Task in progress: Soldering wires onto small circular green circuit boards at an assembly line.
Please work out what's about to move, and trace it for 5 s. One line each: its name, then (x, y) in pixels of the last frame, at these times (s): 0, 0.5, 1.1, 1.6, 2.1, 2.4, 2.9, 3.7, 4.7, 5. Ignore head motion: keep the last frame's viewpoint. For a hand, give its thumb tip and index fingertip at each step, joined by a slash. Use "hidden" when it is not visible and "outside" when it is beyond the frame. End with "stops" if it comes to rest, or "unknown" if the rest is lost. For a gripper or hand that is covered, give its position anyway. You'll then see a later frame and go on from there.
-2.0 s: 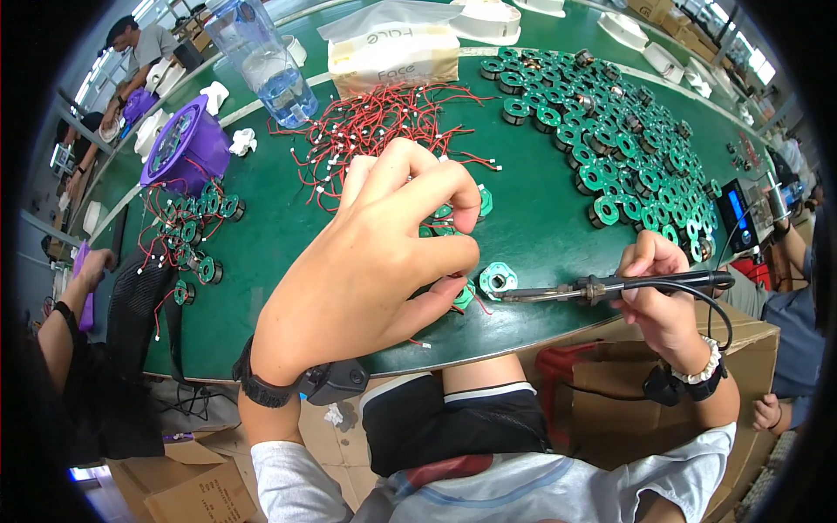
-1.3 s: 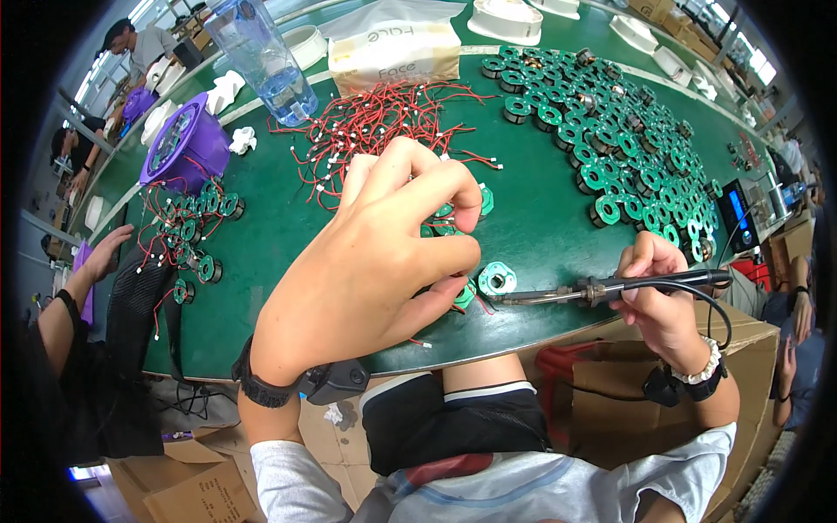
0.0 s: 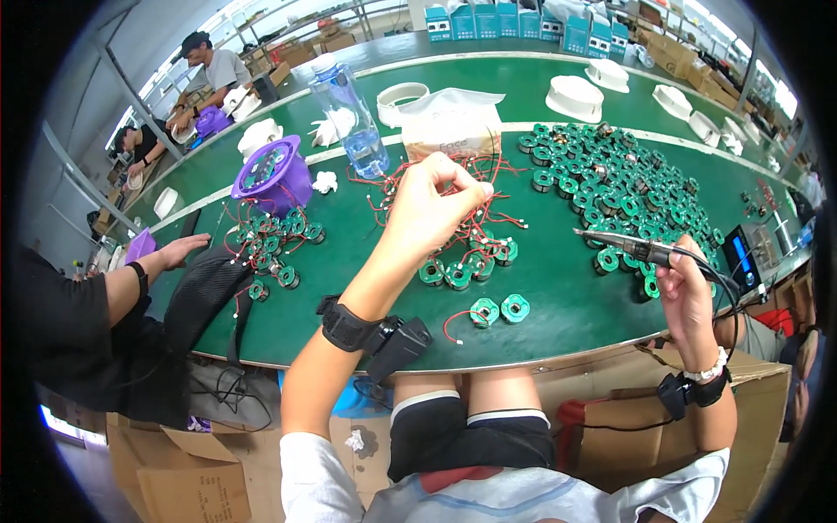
soldering iron: (650, 251) (647, 253) (653, 249) (654, 248) (667, 253) (606, 320) (622, 310) (653, 310) (618, 319) (614, 321)
round green circuit board: (484, 312) (484, 312) (484, 312) (484, 312) (484, 312) (486, 309) (483, 317) (538, 305) (531, 304) (531, 304)
red and black wire with white connector: (494, 177) (505, 196) (507, 202) (465, 151) hidden hidden hidden hidden hidden hidden
red and black wire with white connector: (447, 324) (447, 324) (447, 324) (447, 324) (454, 316) (459, 311) (461, 315) (504, 313) (503, 337) (504, 339)
left hand: (485, 189)/(474, 198) (497, 212)/(491, 218) (504, 223)/(495, 219) (456, 158)/(425, 177) (473, 323)/(469, 312) (451, 314)/(448, 308) (474, 316)/(457, 311) (505, 321)/(489, 325) (487, 348)/(482, 347) (489, 351)/(485, 351)
right hand: (675, 251)/(679, 261) (670, 255)/(677, 264) (677, 251)/(683, 263) (678, 250)/(683, 262) (691, 258)/(692, 265) (622, 319)/(637, 308) (643, 306)/(653, 297) (679, 306)/(685, 297) (629, 319)/(642, 311) (626, 320)/(641, 311)

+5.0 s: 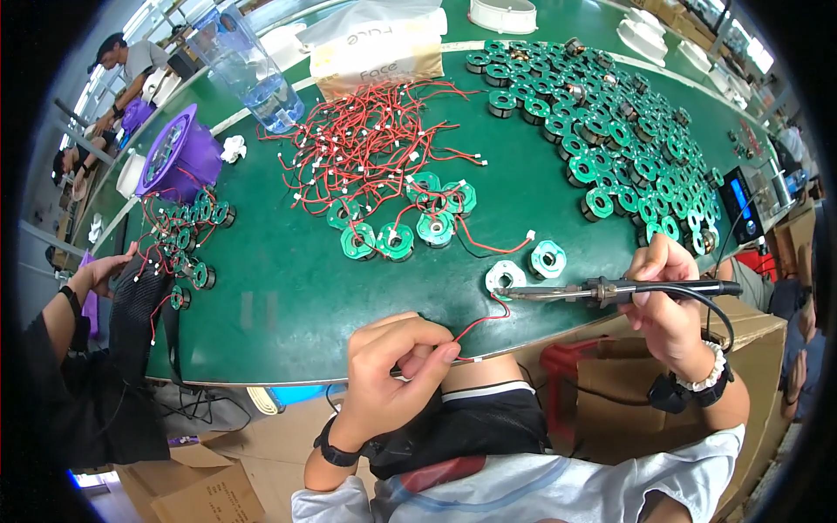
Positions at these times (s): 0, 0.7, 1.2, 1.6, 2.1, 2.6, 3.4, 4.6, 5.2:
soldering iron: (617, 290) (615, 294) (613, 300) (614, 301) (614, 301) (612, 303) (646, 276) (638, 255) (651, 246)
round green circuit board: (434, 228) (434, 228) (434, 228) (434, 228) (434, 228) (434, 228) (434, 228) (473, 278) (472, 278)
red and black wire with white connector: (468, 327) (471, 331) (470, 335) (470, 343) (470, 346) (470, 347) hidden hidden hidden
red and black wire with white connector: (492, 248) (492, 248) (492, 248) (492, 248) (492, 248) (492, 248) (492, 248) (415, 313) (430, 313)
left hand: (450, 344)/(444, 345) (454, 348)/(448, 349) (453, 352)/(446, 353) (450, 355)/(447, 359) (449, 359)/(445, 360) (450, 359)/(446, 359) (283, 115)/(262, 146) (425, 323)/(432, 276) (455, 307)/(456, 300)
right hand: (635, 290)/(652, 277) (631, 293)/(647, 280) (630, 302)/(649, 286) (629, 307)/(648, 287) (629, 304)/(648, 287) (626, 309)/(644, 289) (677, 272)/(682, 254) (667, 252)/(673, 238) (682, 243)/(687, 234)

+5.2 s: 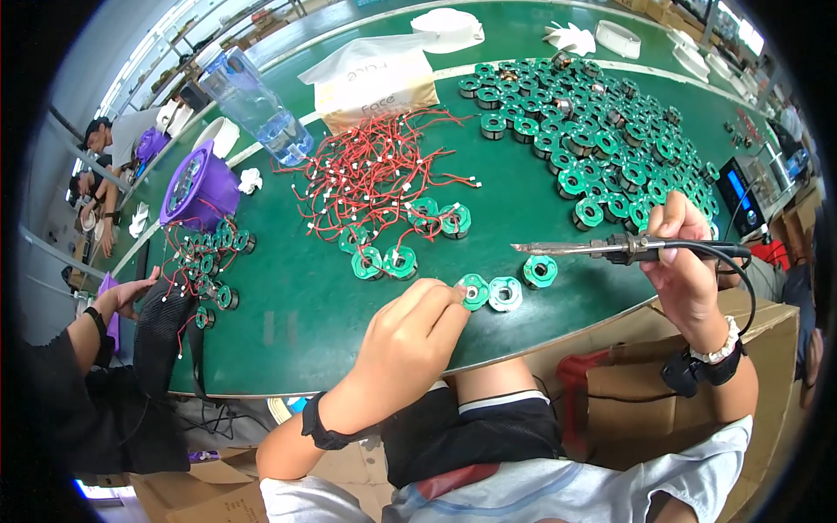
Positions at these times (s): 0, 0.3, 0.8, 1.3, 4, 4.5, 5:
soldering iron: (636, 248) (623, 258) (598, 286) (578, 292) (579, 285) (577, 291) (576, 292)
red and black wire with white connector: (433, 323) (440, 323) (450, 323) stops
left hand: (457, 319)/(456, 312) (457, 321)/(454, 311) (432, 338)/(429, 328) stops
right hand: (665, 241)/(672, 232) (657, 251)/(664, 239) (613, 284)/(631, 269) (592, 291)/(609, 275) (599, 286)/(616, 267) (594, 291)/(611, 271) (593, 293)/(609, 274)

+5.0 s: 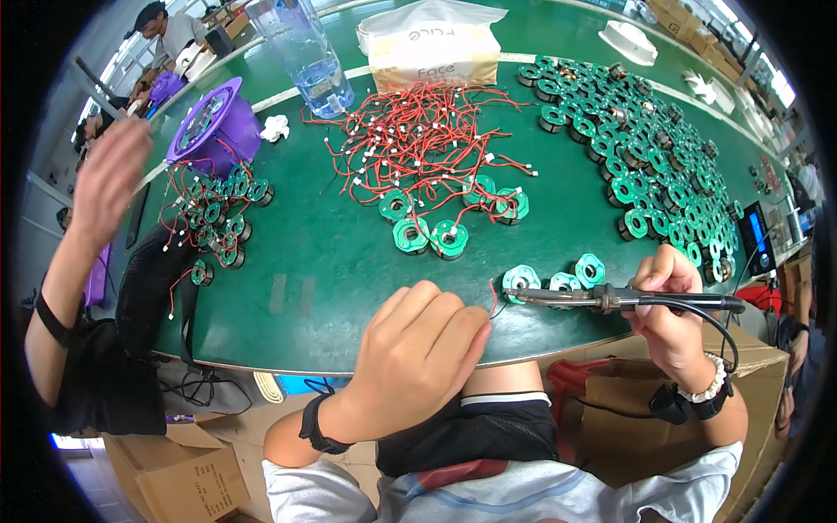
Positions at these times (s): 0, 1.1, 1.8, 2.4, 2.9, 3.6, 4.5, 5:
soldering iron: (623, 299) (622, 302) (678, 261) (689, 243) (701, 223) (703, 220) (706, 211) (714, 207)
right hand: (639, 303)/(655, 287) (638, 303)/(657, 289) (708, 261)/(713, 254) (725, 247)/(725, 245) (730, 233)/(729, 235) (733, 230)/(731, 233) (730, 218)/(731, 235) (736, 217)/(736, 229)

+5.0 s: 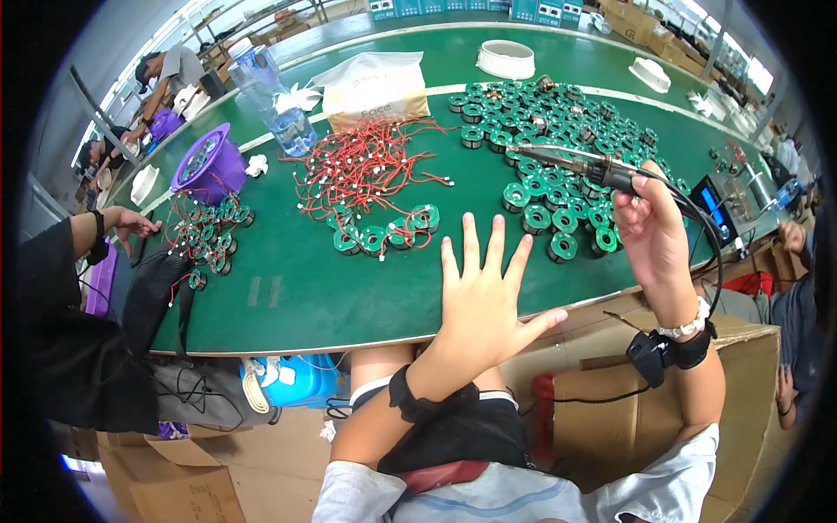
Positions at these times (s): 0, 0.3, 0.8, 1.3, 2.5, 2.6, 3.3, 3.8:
soldering iron: (612, 174) (603, 183) (591, 201) (620, 178) (603, 198) (589, 219) (589, 212) (590, 208)
round green circuit board: (424, 218) (424, 218) (424, 218) (424, 218) (450, 259) stops
red and black wire with white connector: (416, 247) hidden hidden hidden (438, 240) (434, 241) (428, 266) (435, 258)
left hand: (558, 312)/(527, 237) (447, 280)/(453, 251) (405, 210)/(400, 204) (435, 169)/(425, 168) (421, 235)/(415, 235) (416, 241)/(410, 239) (435, 285)/(457, 239) (426, 256)/(430, 245)
right hand: (638, 177)/(644, 190) (635, 187)/(643, 199) (623, 198)/(630, 207) (644, 180)/(652, 190) (629, 202)/(638, 208) (615, 214)/(626, 219) (622, 205)/(628, 208) (620, 200)/(627, 202)

